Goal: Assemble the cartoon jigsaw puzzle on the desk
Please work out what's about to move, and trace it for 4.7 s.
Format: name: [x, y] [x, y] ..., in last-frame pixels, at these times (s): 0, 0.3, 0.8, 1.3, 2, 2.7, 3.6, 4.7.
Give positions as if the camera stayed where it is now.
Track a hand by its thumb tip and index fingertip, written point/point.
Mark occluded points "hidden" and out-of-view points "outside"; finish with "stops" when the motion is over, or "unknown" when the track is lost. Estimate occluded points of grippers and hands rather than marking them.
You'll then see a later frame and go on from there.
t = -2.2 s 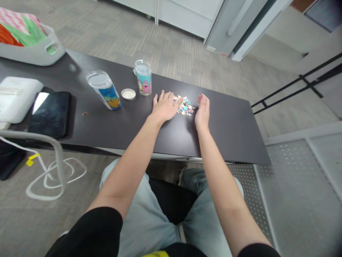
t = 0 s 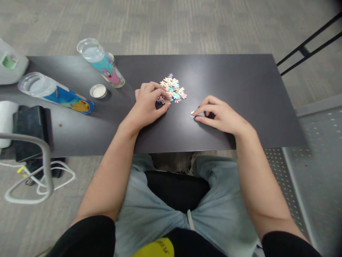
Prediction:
white and blue jigsaw piece: [192, 115] [203, 105] stops
yellow-green jigsaw piece: hidden hidden [177, 115] [157, 121] stops
left hand: [168, 107]/[168, 103] [175, 109]/[173, 108] [172, 122]/[169, 115] [141, 124]/[141, 119] [138, 129]/[132, 129] [192, 126]/[182, 120] [175, 127]/[164, 120] [156, 121]/[152, 116]
right hand: [195, 120]/[191, 120] [216, 107]/[211, 101] [180, 116]/[179, 114] [148, 123]/[152, 118] [150, 118]/[153, 118] [221, 106]/[224, 104] [193, 113]/[192, 110] [166, 117]/[166, 109]

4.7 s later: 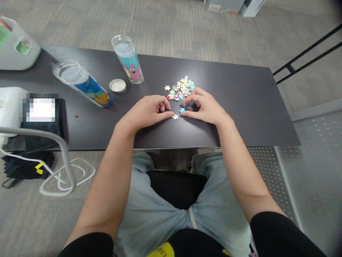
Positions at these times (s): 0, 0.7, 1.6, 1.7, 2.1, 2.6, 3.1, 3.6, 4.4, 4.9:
turquoise jigsaw piece: [182, 111] [190, 116] [193, 119] stops
pink patterned jigsaw piece: hidden [191, 112] [184, 114] [181, 113] [178, 116] [178, 116] [181, 116] [186, 117] stops
pink jigsaw piece: hidden hidden hidden hidden [197, 96] [195, 100] [194, 108] [209, 105] stops
left hand: [174, 116]/[168, 112] [183, 115]/[179, 109] [184, 113]/[181, 108] [182, 114]/[179, 107] [183, 115]/[175, 108] [180, 112]/[175, 107] [181, 120]/[175, 107] [188, 114]/[183, 109] [178, 107]/[176, 106] [171, 108]/[170, 107]
right hand: [182, 113]/[181, 107] [194, 110]/[191, 108] [207, 103]/[204, 95] [203, 103]/[199, 94] [198, 98]/[197, 97] [197, 102]/[197, 101] [196, 106]/[196, 101] [213, 102]/[211, 97] [198, 99]/[195, 93] [195, 100]/[194, 95]

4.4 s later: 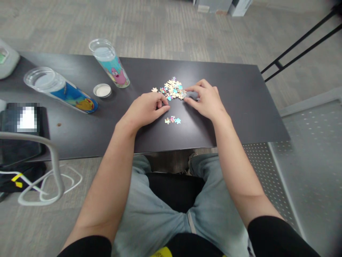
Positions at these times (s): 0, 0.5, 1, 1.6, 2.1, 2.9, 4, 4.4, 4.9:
pale jigsaw piece: hidden [184, 96] [179, 113] [175, 120] stops
light blue jigsaw piece: hidden hidden hidden hidden hidden hidden [176, 104] [182, 118] [182, 118]
left hand: [167, 109]/[165, 108] [159, 111]/[159, 110] [163, 110]/[161, 109] [178, 118]/[174, 111] [173, 111]/[169, 109] [175, 106]/[178, 101] [174, 101]/[173, 100] [173, 108]/[175, 104] [174, 109]/[176, 106]
right hand: [187, 100]/[184, 94] [185, 101]/[183, 96] [182, 104]/[183, 101] [185, 102]/[182, 97] [191, 97]/[190, 100] [205, 104]/[201, 100] [178, 103]/[179, 105] [190, 106]/[191, 106] [193, 102]/[189, 96]

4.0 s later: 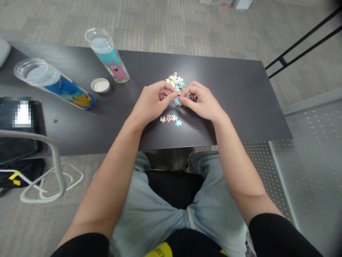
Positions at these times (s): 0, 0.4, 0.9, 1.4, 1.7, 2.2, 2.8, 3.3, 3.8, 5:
light blue jigsaw piece: [177, 101] [183, 115] stops
left hand: [175, 97]/[174, 96] [174, 104]/[176, 101] [175, 106]/[178, 103] [169, 102]/[173, 99] [173, 105]/[172, 103] [179, 107]/[178, 105] [191, 104]/[190, 103] [191, 100]/[193, 99] [166, 83]/[163, 82] [155, 101]/[158, 97]
right hand: [179, 100]/[181, 102] [192, 103]/[192, 103] [194, 98]/[191, 92] [188, 97]/[186, 93] [187, 103]/[186, 98] [203, 101]/[203, 100] [208, 107]/[210, 103] [213, 107]/[209, 105] [209, 104]/[206, 98] [192, 89]/[190, 92]

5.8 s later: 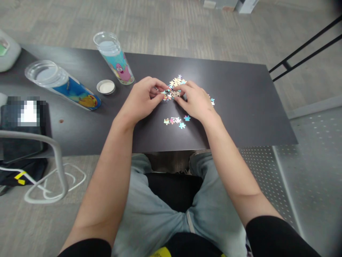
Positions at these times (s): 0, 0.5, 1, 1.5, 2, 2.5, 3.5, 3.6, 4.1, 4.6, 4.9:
red and blue jigsaw piece: hidden hidden hidden hidden hidden [154, 100] [156, 119] stops
left hand: [163, 98]/[166, 93] [160, 98]/[164, 92] [166, 97]/[172, 90] [175, 97]/[180, 92] [170, 93]/[171, 88] [159, 108]/[153, 100] [154, 105]/[151, 101] [154, 105]/[154, 102] [158, 114]/[157, 109] [161, 111]/[159, 108] [166, 112]/[163, 108]
right hand: [177, 98]/[172, 94] [187, 92]/[185, 91] [198, 101]/[189, 99] [198, 108]/[194, 106] [194, 104]/[188, 103] [199, 106]/[194, 101] [174, 110]/[166, 103] [171, 109]/[164, 102] [166, 105]/[160, 104] [171, 103]/[166, 98] [174, 108]/[170, 106]

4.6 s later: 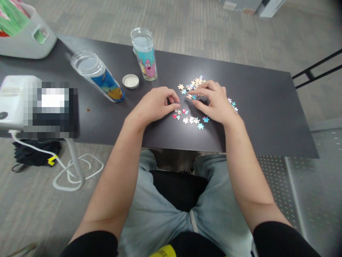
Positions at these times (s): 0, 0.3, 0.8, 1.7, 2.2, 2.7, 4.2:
left hand: [180, 108]/[178, 106] [185, 110]/[181, 105] [182, 100]/[184, 95] [176, 96]/[179, 86] [176, 95]/[178, 92] [183, 109]/[187, 108] [195, 103]/[201, 97]
right hand: [191, 101]/[186, 96] [192, 107]/[188, 105] [205, 107]/[198, 103] [200, 109]/[193, 105] [200, 109]/[195, 107] [202, 105]/[197, 97] [211, 102]/[210, 100]

